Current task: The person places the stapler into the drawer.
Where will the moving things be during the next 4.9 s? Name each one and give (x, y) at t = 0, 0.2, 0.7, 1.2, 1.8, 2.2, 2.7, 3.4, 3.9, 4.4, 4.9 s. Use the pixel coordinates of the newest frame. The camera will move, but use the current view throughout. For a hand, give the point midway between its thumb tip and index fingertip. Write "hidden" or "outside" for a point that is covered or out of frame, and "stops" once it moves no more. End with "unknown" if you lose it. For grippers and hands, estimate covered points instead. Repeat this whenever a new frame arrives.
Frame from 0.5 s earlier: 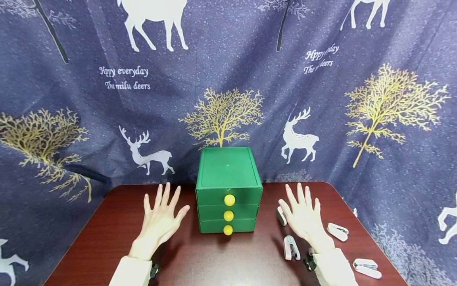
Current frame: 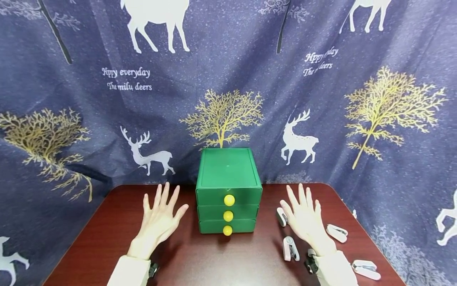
left hand: (181, 197) (182, 196) (182, 189) (187, 181) (193, 175) (195, 170) (198, 166) (200, 169) stops
right hand: (285, 195) (286, 196) (281, 198) (275, 204) (264, 208) (256, 211) (244, 210) (231, 203) (228, 204) (228, 204) (228, 209)

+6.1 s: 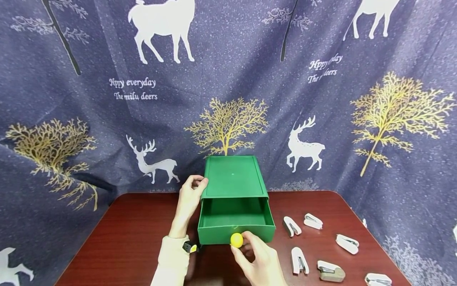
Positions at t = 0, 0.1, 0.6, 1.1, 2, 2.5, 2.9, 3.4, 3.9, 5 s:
small white stapler: (299, 260) (299, 260) (299, 260) (299, 260) (299, 260) (299, 260) (299, 260) (299, 260) (297, 261) (293, 249)
right hand: (234, 244) (234, 245) (235, 251) (236, 257) (243, 254) (282, 233) (305, 221) (304, 229) (297, 260) (297, 256)

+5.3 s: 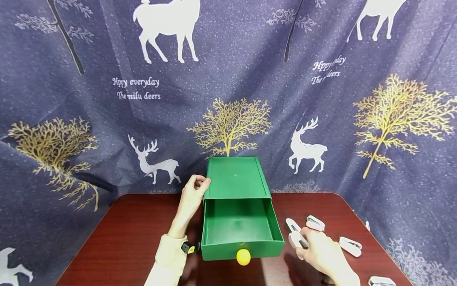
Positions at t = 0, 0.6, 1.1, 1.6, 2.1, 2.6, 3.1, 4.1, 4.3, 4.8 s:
small white stapler: (298, 242) (296, 225) (289, 211) (272, 203) (243, 214) (232, 229) (228, 225) stops
right hand: (300, 248) (294, 226) (288, 210) (271, 204) (247, 219) (236, 231) (232, 228) (232, 213) (244, 209) (281, 213)

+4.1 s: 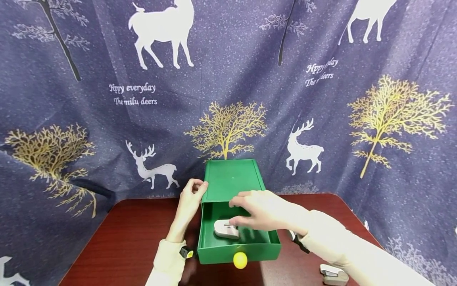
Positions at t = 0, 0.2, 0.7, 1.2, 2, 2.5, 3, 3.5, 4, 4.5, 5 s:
gray-brown and white stapler: (333, 275) (333, 275) (333, 275) (333, 275) (333, 275) (330, 271) (328, 267) (325, 255) (315, 235) (301, 218) (269, 211)
right hand: (229, 215) (241, 211) (278, 214) (306, 240) (325, 276) unknown

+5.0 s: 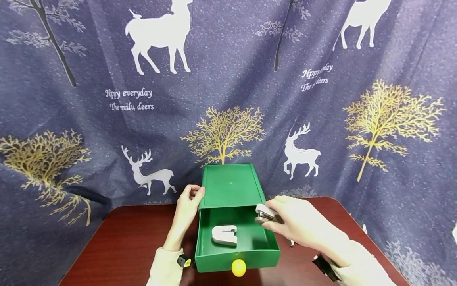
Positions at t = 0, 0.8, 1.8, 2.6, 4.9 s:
gray-brown and white stapler: (268, 215) (246, 231) (239, 225) stops
right hand: (264, 222) (247, 236) (238, 231) (250, 216) unknown

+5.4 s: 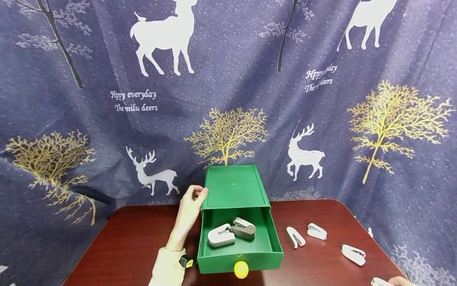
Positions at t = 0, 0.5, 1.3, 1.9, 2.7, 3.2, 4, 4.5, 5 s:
small white stapler: hidden (371, 267) (359, 252) (333, 235) (288, 222) (264, 228) (261, 237) stops

